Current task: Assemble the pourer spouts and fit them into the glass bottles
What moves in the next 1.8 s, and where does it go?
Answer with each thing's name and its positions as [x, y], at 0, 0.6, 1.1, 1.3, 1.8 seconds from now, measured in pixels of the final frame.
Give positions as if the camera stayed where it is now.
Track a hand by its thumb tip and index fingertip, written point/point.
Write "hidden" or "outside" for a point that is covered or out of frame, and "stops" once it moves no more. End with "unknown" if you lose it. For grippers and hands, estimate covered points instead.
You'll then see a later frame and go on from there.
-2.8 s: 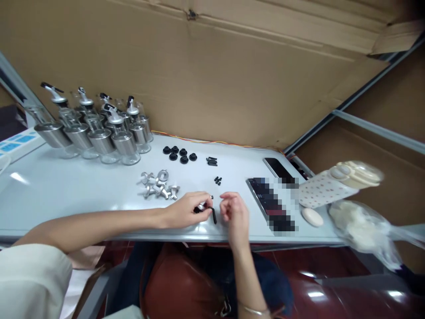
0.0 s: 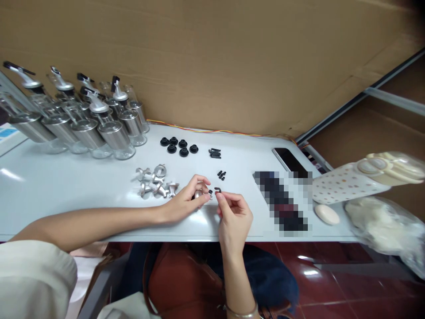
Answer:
black flip lever cap: [218, 191] [212, 191] [208, 188] stops
left hand: [210, 194]/[209, 187] [209, 195]/[209, 187] [207, 188]/[204, 186] [206, 187]/[200, 186] [205, 185]/[196, 187]
right hand: [218, 192]/[220, 196] [213, 194]/[213, 197] [207, 196]/[209, 190] [204, 198]/[208, 187] [197, 201]/[206, 187]

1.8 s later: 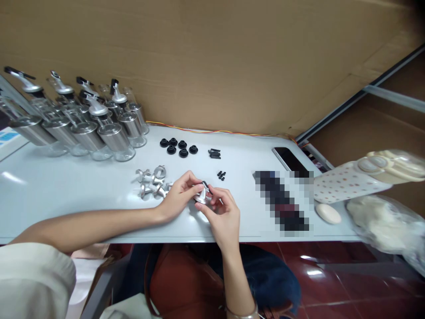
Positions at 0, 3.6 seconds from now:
left hand: [205, 185]/[195, 187] outside
right hand: [197, 202]/[206, 188] [205, 198]/[208, 191]

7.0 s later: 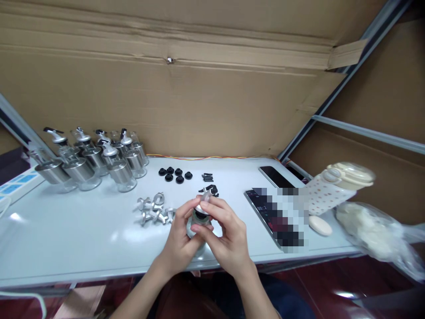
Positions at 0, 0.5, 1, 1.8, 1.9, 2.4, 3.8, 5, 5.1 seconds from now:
silver pourer spout with black stopper: [203, 206] [200, 211] [202, 214] [82, 159] [81, 156] [85, 151] stops
black flip lever cap: [209, 190] [205, 204] [208, 208] [75, 149] [75, 146] [79, 142] [82, 143] stops
glass bottle with steel sleeve: [197, 229] [196, 230] [196, 232] [97, 188] [96, 183] [96, 173] stops
silver pourer spout body: [169, 214] [169, 214] [169, 214] [169, 214] [169, 214] [169, 214] [197, 221] stops
left hand: [205, 228]/[198, 201] [201, 229]/[195, 212] [205, 231]/[201, 219] [97, 165]/[73, 157] [96, 162]/[73, 153] [99, 160]/[80, 150] [192, 218]/[191, 222] [198, 233]/[202, 224] [197, 231]/[201, 222]
right hand: [196, 225]/[200, 204] [197, 226]/[192, 217] [202, 228]/[196, 221] [200, 222]/[202, 211] [199, 224]/[198, 214] [198, 226]/[194, 223] [199, 223]/[197, 224] [204, 220]/[202, 226] [207, 218]/[204, 222]

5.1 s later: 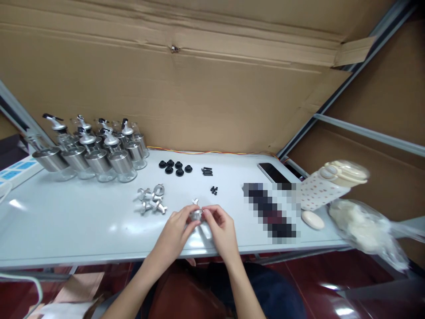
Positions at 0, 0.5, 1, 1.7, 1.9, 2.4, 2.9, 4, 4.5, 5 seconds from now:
small black plug: hidden [214, 192] [203, 210] [208, 222] [204, 213] [209, 206] [204, 207] stops
left hand: [196, 221]/[200, 212] [196, 221]/[199, 210] [194, 219]/[198, 209] [193, 218]/[198, 209] [192, 218]/[196, 209] [194, 223]/[198, 218] [193, 222]/[198, 223] [193, 220]/[197, 210] stops
right hand: [206, 209]/[203, 212] [215, 205]/[215, 193] [205, 211]/[203, 214] [207, 223]/[204, 221] [208, 213]/[204, 216] [211, 208]/[213, 208] [207, 207]/[208, 207] [205, 210]/[201, 206] [204, 209]/[201, 208] [199, 213]/[198, 219]

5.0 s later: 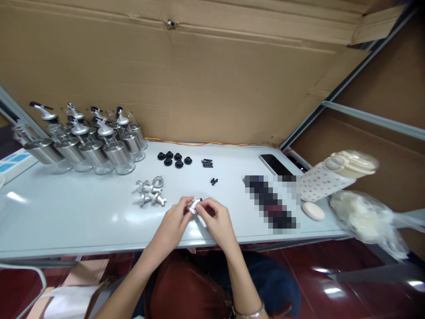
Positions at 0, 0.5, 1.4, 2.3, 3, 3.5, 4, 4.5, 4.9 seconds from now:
silver pourer spout body: [195, 206] [194, 204] [198, 208] [203, 201] [204, 201] [211, 201] [201, 205] [201, 210] [201, 211]
small black plug: [201, 200] [200, 194] [204, 200] [205, 192] [204, 191] [220, 198] hidden hidden hidden
black ribbed rubber stopper: [179, 164] [179, 164] [179, 164] [179, 164] [180, 165] [191, 205] [190, 207] [193, 212] [193, 215]
left hand: [191, 211]/[195, 201] [193, 213]/[195, 199] [193, 217]/[194, 216] [169, 196]/[171, 189] [180, 164]/[184, 163] [191, 210]/[189, 202] [191, 213]/[186, 206] [192, 221]/[191, 209] [193, 223]/[189, 216]
right hand: [198, 205]/[197, 211] [193, 210]/[200, 196] [199, 207]/[205, 204] [201, 207]/[210, 189] [203, 206]/[212, 189] [208, 201]/[217, 195] [196, 211]/[205, 204] [198, 213]/[201, 206] [196, 214]/[199, 210]

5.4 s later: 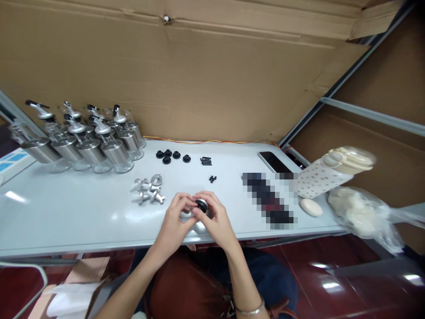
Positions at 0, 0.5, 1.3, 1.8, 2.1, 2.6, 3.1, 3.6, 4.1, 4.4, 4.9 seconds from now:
silver pourer spout body: [202, 205] [196, 199] [196, 199] [196, 204] [196, 205] [196, 203] [192, 196] [192, 198] [186, 197] stops
black ribbed rubber stopper: [200, 206] [193, 202] [195, 203] [196, 208] [196, 210] [196, 207] [192, 203] [193, 206] [188, 204] stops
left hand: [199, 212]/[197, 209] [194, 208]/[193, 201] [193, 206]/[193, 197] [194, 213]/[195, 205] [194, 214]/[195, 208] [193, 208]/[195, 202] [192, 206]/[190, 198] [190, 205]/[192, 200] [191, 207]/[190, 197] stops
right hand: [194, 207]/[192, 198] [195, 207]/[194, 195] [198, 209]/[195, 198] [199, 214]/[197, 205] [200, 216]/[197, 209] [197, 210]/[197, 206] [196, 209]/[192, 199] [193, 212]/[195, 203] [195, 203]/[190, 194] [201, 176]/[204, 167] [205, 172]/[203, 169]

